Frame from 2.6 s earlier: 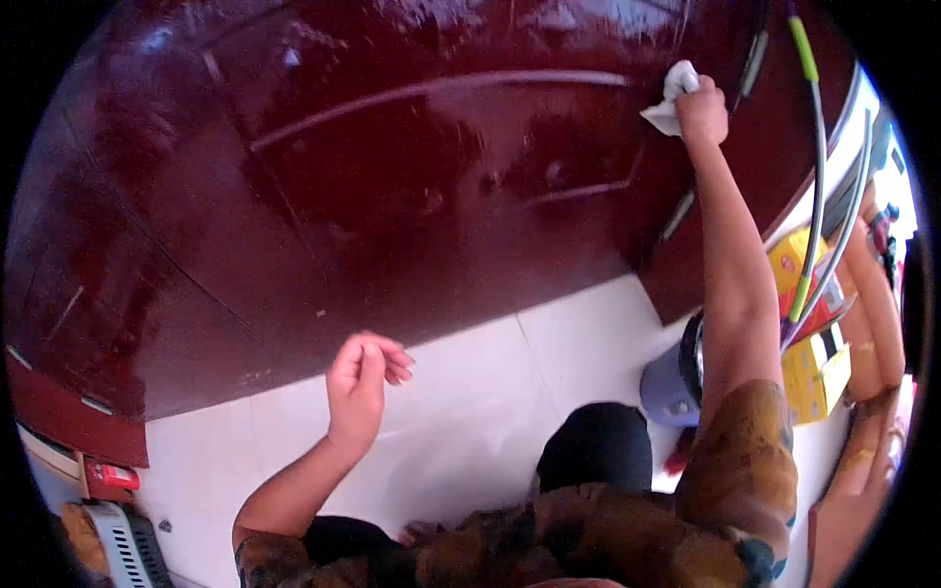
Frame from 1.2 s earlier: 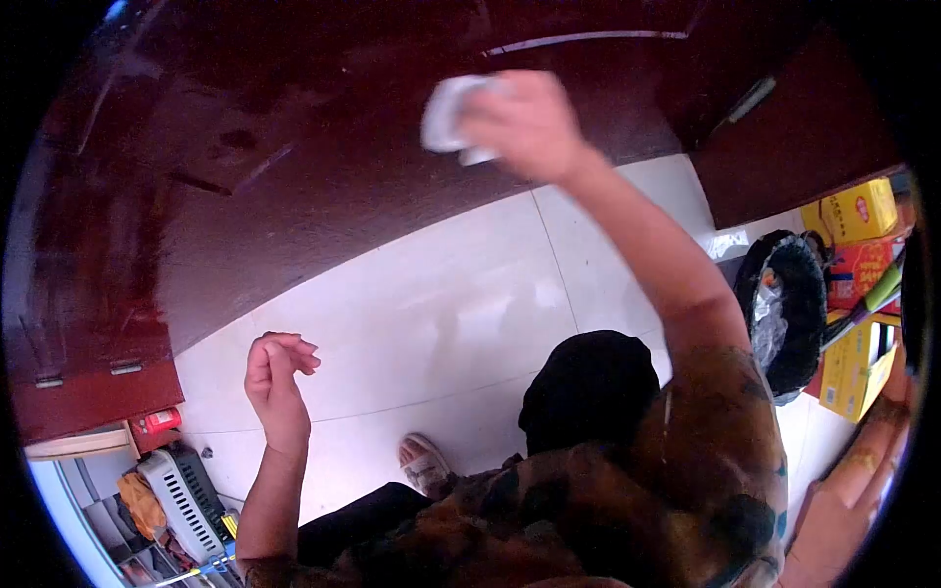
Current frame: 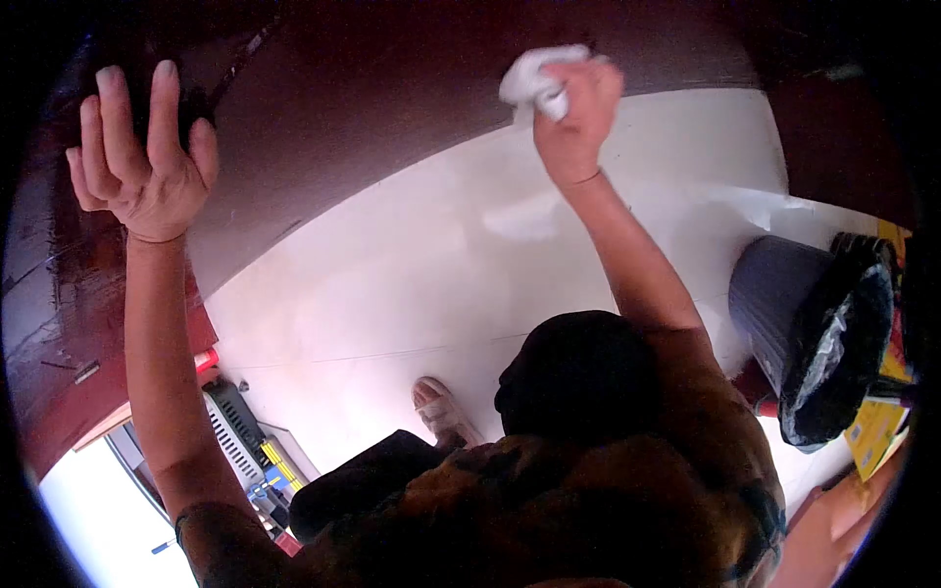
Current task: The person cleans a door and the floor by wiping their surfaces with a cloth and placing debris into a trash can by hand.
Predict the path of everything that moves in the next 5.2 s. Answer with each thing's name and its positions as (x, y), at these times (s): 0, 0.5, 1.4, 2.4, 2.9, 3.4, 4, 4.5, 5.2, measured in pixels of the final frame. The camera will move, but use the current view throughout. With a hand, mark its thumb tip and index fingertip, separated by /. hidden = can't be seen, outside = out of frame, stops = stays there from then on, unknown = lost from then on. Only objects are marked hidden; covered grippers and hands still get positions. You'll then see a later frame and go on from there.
white cleaning cloth: (535, 81) (475, 125) (616, 87) (738, 80) (799, 56) (869, 145) (767, 125) (818, 176) hidden
left hand: (203, 111)/(174, 62) (199, 120)/(168, 75) (200, 112)/(163, 60) (187, 109)/(153, 58) (189, 109)/(153, 60) unknown
right hand: (543, 93)/(543, 73) (488, 138)/(476, 131) (589, 88)/(635, 96) (735, 75)/(746, 85) (761, 50)/(795, 54) (839, 148)/(859, 136) (770, 134)/(774, 140) (834, 196)/(832, 178) unknown

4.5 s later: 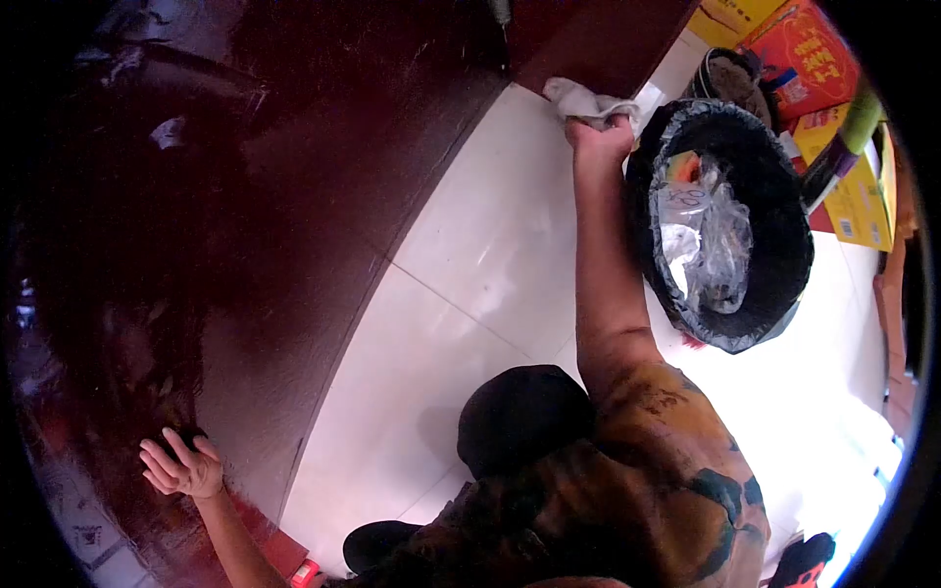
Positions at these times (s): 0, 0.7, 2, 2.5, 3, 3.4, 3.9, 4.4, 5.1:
white cleaning cloth: (591, 104) hidden hidden hidden outside hidden hidden hidden hidden
left hand: (190, 437)/(161, 425) (183, 442)/(161, 430) (182, 446)/(161, 436) (192, 473)/(172, 462) outside outside unknown

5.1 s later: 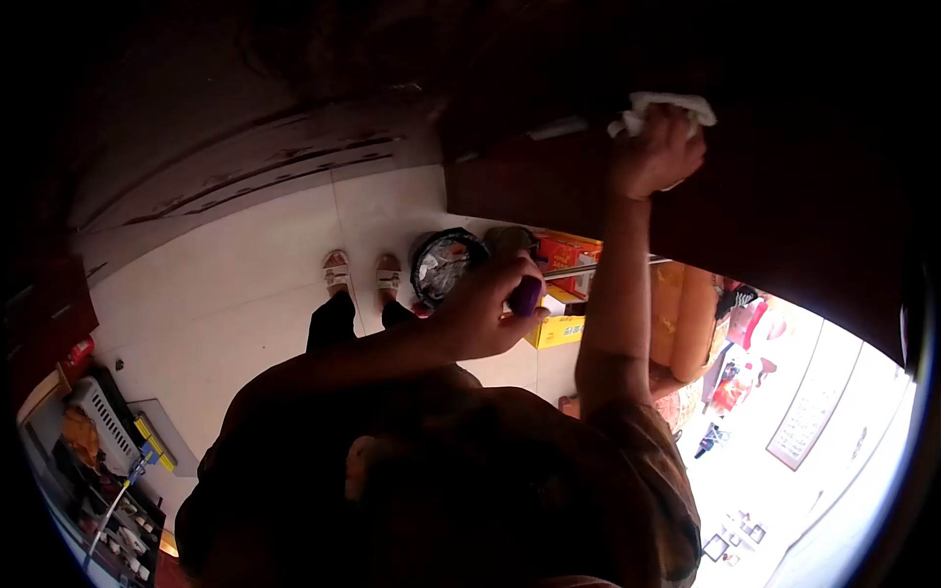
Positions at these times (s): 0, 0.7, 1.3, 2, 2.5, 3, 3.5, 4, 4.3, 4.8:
white cleaning cloth: (662, 113) (530, 143) (577, 186) (737, 130) (828, 88) hidden hidden (733, 212) (727, 399) (680, 368)
mop with green and purple handle: (525, 297) (497, 326) (487, 326) (541, 268) (549, 298) (554, 315) (575, 281) (561, 297) (574, 291) (588, 306)
left hand: (538, 310)/(537, 290) (513, 330)/(518, 308) (508, 326)/(512, 305) (625, 236)/(597, 214) (669, 243)/(671, 245) (685, 331)/(697, 306) (652, 295)/(658, 250) (652, 284)/(661, 259) (654, 276)/(654, 262) (683, 299)/(677, 270)
right hand: (641, 121)/(649, 104) (551, 136)/(546, 134) (602, 192)/(592, 176) (777, 142)/(765, 123) (763, 85)/(838, 82) unknown

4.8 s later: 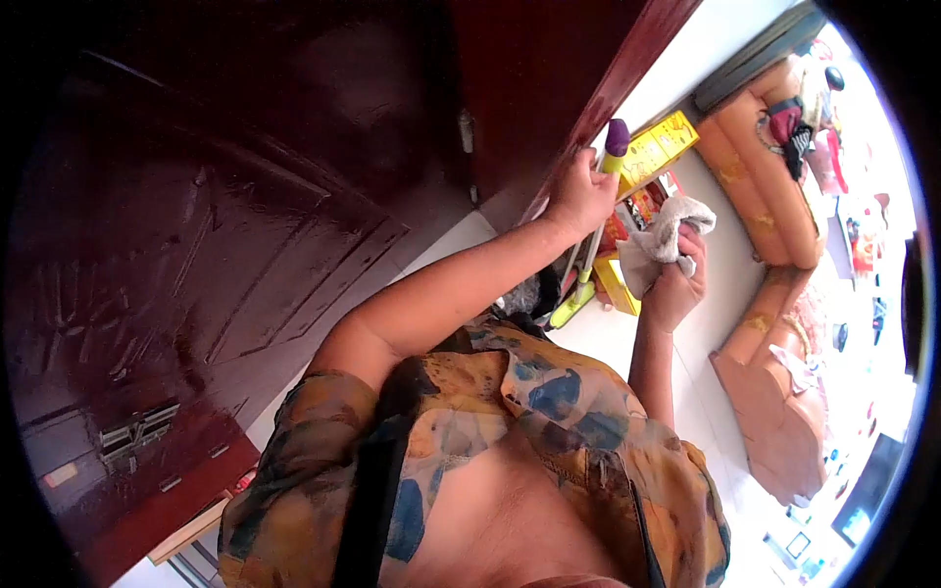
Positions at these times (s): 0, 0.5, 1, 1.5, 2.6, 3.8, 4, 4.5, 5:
white cleaning cloth: (665, 241) (651, 199) hidden hidden (530, 210) (507, 225) (505, 236) (508, 245) (520, 246)
left hand: (612, 175)/(593, 156) (560, 208)/(556, 183) (403, 250)/(412, 241) (341, 395)/(345, 389) (446, 444)/(451, 445) (480, 375)/(483, 376) (482, 370)/(484, 369) (475, 349)/(470, 342) (497, 317)/(492, 315)
right hand: (665, 248)/(670, 240) (659, 213)/(668, 194) unknown

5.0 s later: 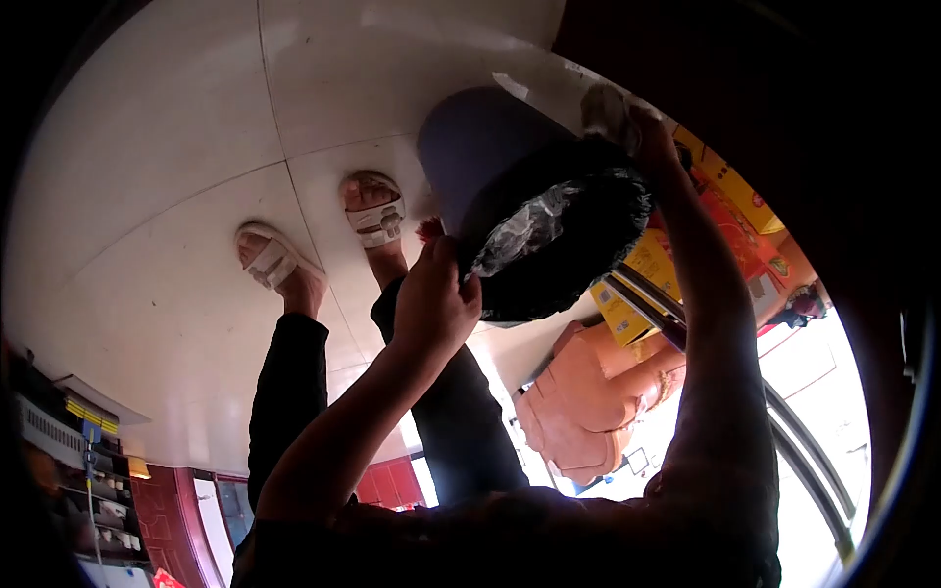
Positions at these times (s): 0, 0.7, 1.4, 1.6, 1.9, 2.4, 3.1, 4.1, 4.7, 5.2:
white cleaning cloth: (609, 115) (662, 136) (831, 425) (763, 489) outside outside hidden hidden hidden hidden
purple trash can with black liner: (529, 206) (559, 217) (566, 276) (566, 276) (566, 276) hidden hidden hidden hidden hidden
left hand: (472, 269)/(457, 252) (487, 248)/(470, 236) (306, 486)/(298, 486) (336, 532)/(328, 530) outside unknown
right hand: (618, 112)/(607, 99) (734, 138)/(711, 111) (838, 453)/(848, 413) (794, 500)/(800, 467) outside unknown

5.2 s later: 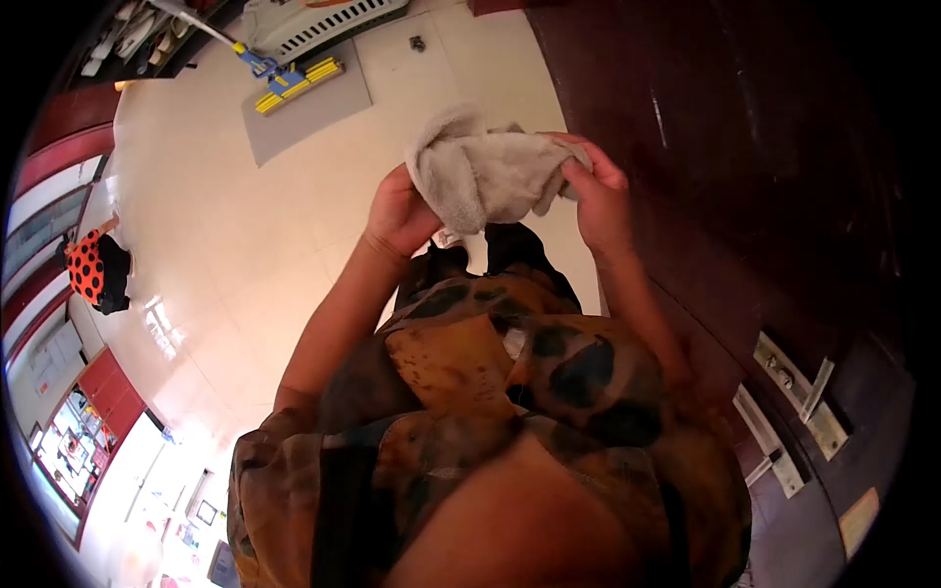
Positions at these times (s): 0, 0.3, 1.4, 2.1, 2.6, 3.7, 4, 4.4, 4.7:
white cleaning cloth: (488, 173) (554, 155) (658, 264) (657, 203) (641, 194) outside (564, 79) (552, 80) (524, 27)
left hand: (417, 152)/(453, 137) (509, 156)/(498, 120) (435, 222)/(442, 231) (424, 211)/(433, 216) (419, 221)/(428, 223) (445, 159)/(454, 159) (441, 157)/(450, 157) (437, 155)/(444, 155) (432, 144)/(439, 145)
right hand: (554, 167)/(548, 138) (583, 158)/(566, 144) (660, 256)/(651, 246) (645, 205)/(639, 198) (644, 179)/(637, 173) (545, 10)/(540, 4) (559, 79)/(557, 79) (551, 78)/(549, 76) (526, 35)/(524, 32)

